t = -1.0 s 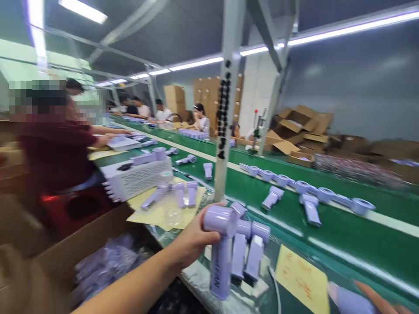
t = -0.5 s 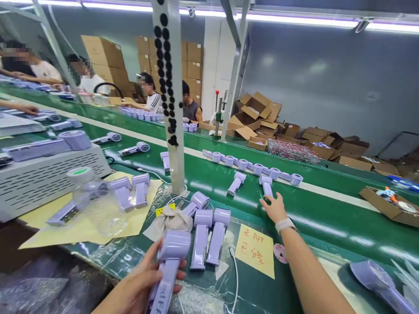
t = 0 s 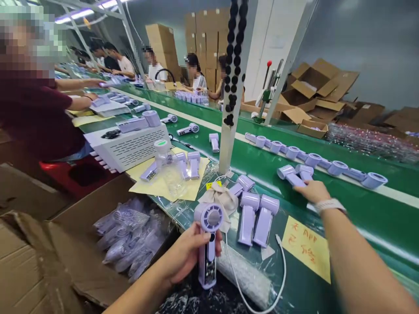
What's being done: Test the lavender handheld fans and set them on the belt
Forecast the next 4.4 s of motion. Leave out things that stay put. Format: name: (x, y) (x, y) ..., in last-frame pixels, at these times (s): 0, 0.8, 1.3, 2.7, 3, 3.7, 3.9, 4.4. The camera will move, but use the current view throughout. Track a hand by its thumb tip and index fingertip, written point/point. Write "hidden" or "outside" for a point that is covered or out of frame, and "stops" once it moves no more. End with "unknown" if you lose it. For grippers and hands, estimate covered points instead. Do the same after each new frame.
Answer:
lavender handheld fan: (209, 240) (111, 278) (127, 264) (115, 294) hidden (356, 301) outside outside
lavender handheld fan: (290, 176) (304, 255) (304, 255) (304, 255) (304, 255) (304, 255) (304, 255) (308, 234)
lavender handheld fan: (305, 174) (334, 248) (334, 248) (334, 248) (334, 248) (334, 248) (334, 248) (329, 233)
off-white wiping cloth: (218, 196) (214, 202) (228, 244) (259, 208) (254, 181) hidden hidden hidden
left hand: (213, 238)/(215, 234) (178, 239)/(186, 238) (232, 269)/(224, 237) (232, 269)/(220, 243) (211, 254)/(213, 245) (284, 240)/(285, 222) (245, 220)/(243, 218) (275, 263)/(279, 262)
right hand: (294, 187)/(297, 189) (215, 196)/(215, 199) (217, 233)/(222, 208) (254, 195)/(251, 190) (243, 176)/(242, 160) (342, 288)/(349, 244) outside (305, 250)/(311, 242)

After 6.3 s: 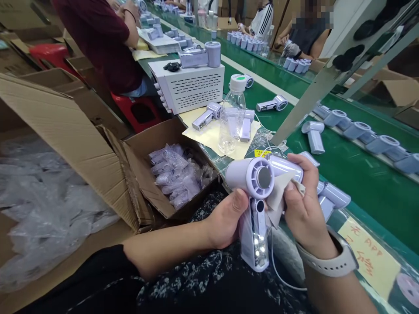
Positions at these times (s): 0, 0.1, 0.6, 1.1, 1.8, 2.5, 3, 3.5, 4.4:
lavender handheld fan: (254, 205) (258, 206) (246, 200) (245, 168) (368, 210) (322, 186) (336, 209) (341, 207) (356, 220)
lavender handheld fan: (282, 174) (287, 176) (273, 181) (271, 166) outside (366, 193) (400, 208) outside (413, 260)
off-white wiping cloth: (280, 194) (283, 194) (295, 185) (274, 173) stops
white charging cable: (285, 282) (285, 282) (285, 282) (289, 280) (322, 307) (321, 305) (309, 288) (321, 290) (321, 290)
left hand: (240, 187)/(262, 211) (245, 190)/(266, 210) (233, 181)/(254, 204) (232, 155)/(251, 170) (348, 179)/(350, 214) (303, 156)/(323, 198) (307, 193)/(332, 218) (351, 228)/(338, 212) (367, 260)/(340, 224)
right hand: (283, 178)/(285, 158) (280, 178)/(288, 158) (293, 165)/(285, 152) (329, 235)/(347, 260) (332, 262)/(321, 287) (332, 251)/(315, 264) (335, 246)/(313, 257) (386, 270)/(380, 248) (376, 261)/(360, 241)

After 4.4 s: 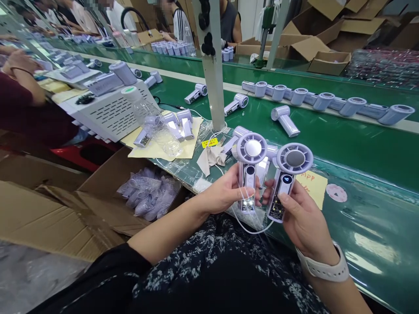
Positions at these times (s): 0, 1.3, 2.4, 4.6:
lavender handheld fan: (249, 167) (245, 161) (255, 184) (244, 188)
lavender handheld fan: (288, 177) (295, 183) (311, 191) hidden
left hand: (259, 193)/(254, 175) (255, 176)/(248, 170) (256, 193)/(254, 175) (260, 150)/(245, 131)
right hand: (278, 190)/(273, 180) (290, 190)/(279, 186) (322, 184)/(289, 185) unknown

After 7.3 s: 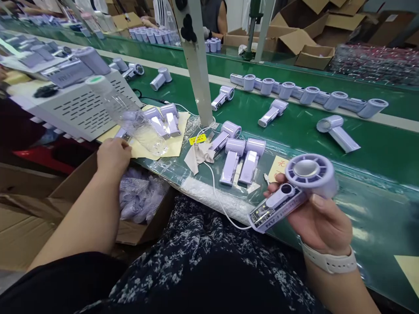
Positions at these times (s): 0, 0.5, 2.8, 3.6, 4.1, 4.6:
lavender handheld fan: (295, 190) (314, 204) hidden hidden hidden (204, 182)
left hand: (137, 142)/(132, 152) (272, 235)/(261, 224) (76, 276)/(99, 250) (44, 313)/outside unknown
right hand: (317, 193)/(303, 173) (386, 215)/(306, 157) unknown

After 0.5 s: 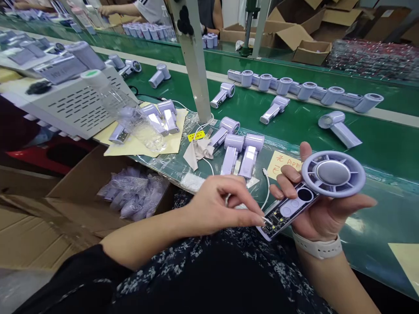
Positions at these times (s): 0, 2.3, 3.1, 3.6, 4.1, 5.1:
lavender handheld fan: (311, 192) hidden hidden hidden (203, 176) (209, 184)
clear plastic bag: hidden hidden outside outside outside (185, 160)
left hand: (270, 223)/(260, 213) (77, 269)/(99, 244) (45, 310)/outside unknown

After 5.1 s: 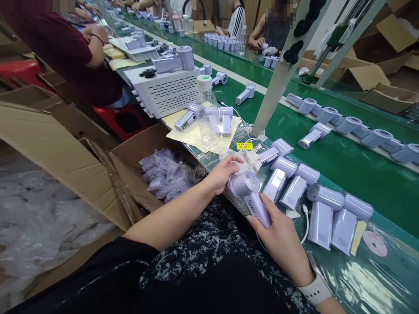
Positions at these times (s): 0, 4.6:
lavender handheld fan: (349, 221) (363, 224)
right hand: (252, 213)/(254, 195) (355, 241)/(362, 230)

